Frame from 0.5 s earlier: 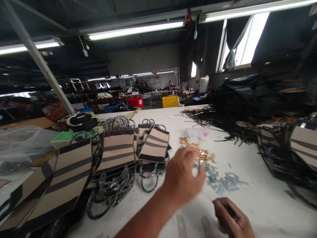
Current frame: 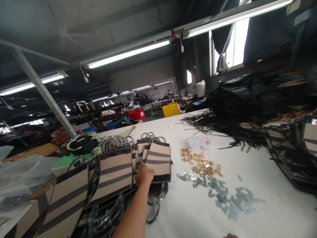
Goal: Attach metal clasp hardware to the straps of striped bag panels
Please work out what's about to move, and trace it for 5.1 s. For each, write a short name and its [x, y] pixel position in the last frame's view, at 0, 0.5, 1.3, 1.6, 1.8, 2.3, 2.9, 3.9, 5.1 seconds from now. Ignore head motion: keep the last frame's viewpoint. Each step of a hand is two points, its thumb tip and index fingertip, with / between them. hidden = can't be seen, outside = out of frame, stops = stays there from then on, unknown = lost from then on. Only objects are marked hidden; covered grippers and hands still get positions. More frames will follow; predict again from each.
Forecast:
beige and black striped bag panel: [158, 162] [176, 166] hidden hidden hidden outside outside outside outside
left hand: [153, 171]/[143, 164] [167, 156]/[165, 148] outside outside outside outside outside outside outside

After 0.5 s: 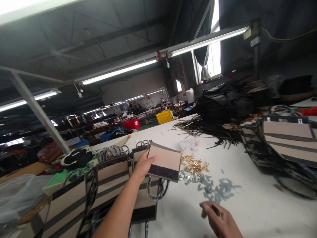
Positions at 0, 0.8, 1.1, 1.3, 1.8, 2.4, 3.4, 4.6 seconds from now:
beige and black striped bag panel: [164, 162] outside outside outside outside outside outside outside
left hand: [158, 156]/[157, 151] outside outside outside outside outside outside/[207, 237] outside

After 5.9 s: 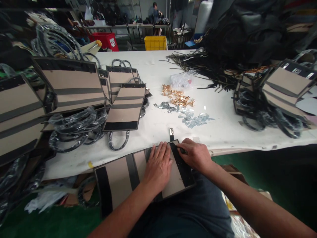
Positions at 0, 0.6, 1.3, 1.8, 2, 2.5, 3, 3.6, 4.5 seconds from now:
small dark-handled hand tool: [181, 149] [178, 150] [194, 118] [193, 117] [194, 121] [177, 141] [177, 142] [181, 143] [181, 144]
small silver backing plate: hidden hidden hidden [189, 119] [186, 123] [171, 146] [171, 145] [174, 147] [174, 146]
left hand: [171, 160]/[171, 147] [167, 158]/[171, 146] [167, 159]/[170, 146] [168, 160]/[170, 146] [169, 161]/[170, 147] [170, 160]/[170, 147] [169, 149]/[171, 147] stops
right hand: [180, 149]/[176, 146] [180, 151]/[179, 151] [191, 120]/[190, 119] [192, 120]/[191, 121] [190, 125]/[190, 126] [175, 145]/[173, 147] [175, 145]/[175, 145] [179, 147]/[175, 146] [177, 146]/[175, 147]

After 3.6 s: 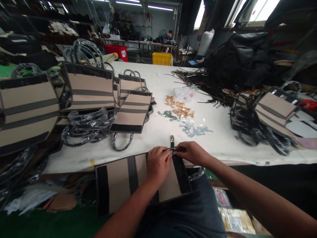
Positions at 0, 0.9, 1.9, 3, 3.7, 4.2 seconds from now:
small dark-handled hand tool: [181, 149] [181, 151] [189, 124] [195, 145] [184, 163] [192, 157]
small silver backing plate: hidden hidden [185, 128] [184, 152] [178, 168] [178, 168]
right hand: [179, 153]/[176, 152] [178, 152]/[175, 153] [186, 128]/[186, 127] [187, 151]/[184, 148] [180, 166]/[177, 166] [181, 158]/[184, 160]

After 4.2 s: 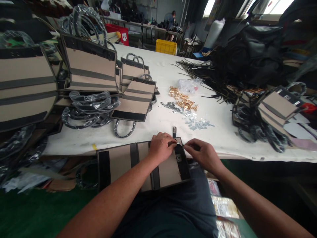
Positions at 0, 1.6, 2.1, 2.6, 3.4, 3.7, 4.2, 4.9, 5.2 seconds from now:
beige and black striped bag panel: [144, 167] [145, 165] [146, 166] [148, 168] [149, 168] [149, 167] [150, 169] [148, 166] [148, 166]
small dark-handled hand tool: [195, 147] [181, 128] [181, 129] [179, 133] [189, 126] [190, 126] [182, 132] [184, 129] [186, 127]
left hand: [175, 144]/[176, 144] [171, 143]/[172, 139] unknown
right hand: [185, 147]/[186, 149] [172, 124]/[175, 134] [171, 125]/[176, 137] [170, 129]/[175, 139] [183, 116]/[187, 127] [183, 117]/[187, 127] [177, 123]/[182, 132] [176, 122]/[180, 132] [180, 120]/[184, 130]

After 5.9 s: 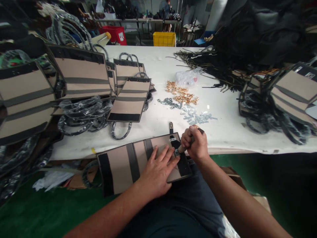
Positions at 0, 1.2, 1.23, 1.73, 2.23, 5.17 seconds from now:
beige and black striped bag panel: [144, 163] [142, 164] [143, 165] [142, 165] [143, 164] [109, 176]
small dark-handled hand tool: [190, 141] [175, 144] [176, 144] [166, 156] [177, 146] [220, 196]
right hand: [190, 127]/[193, 136] [166, 138]/[173, 147] [167, 137]/[174, 146] [157, 156]/[164, 160] [174, 138]/[180, 149] [168, 179]/[185, 155]

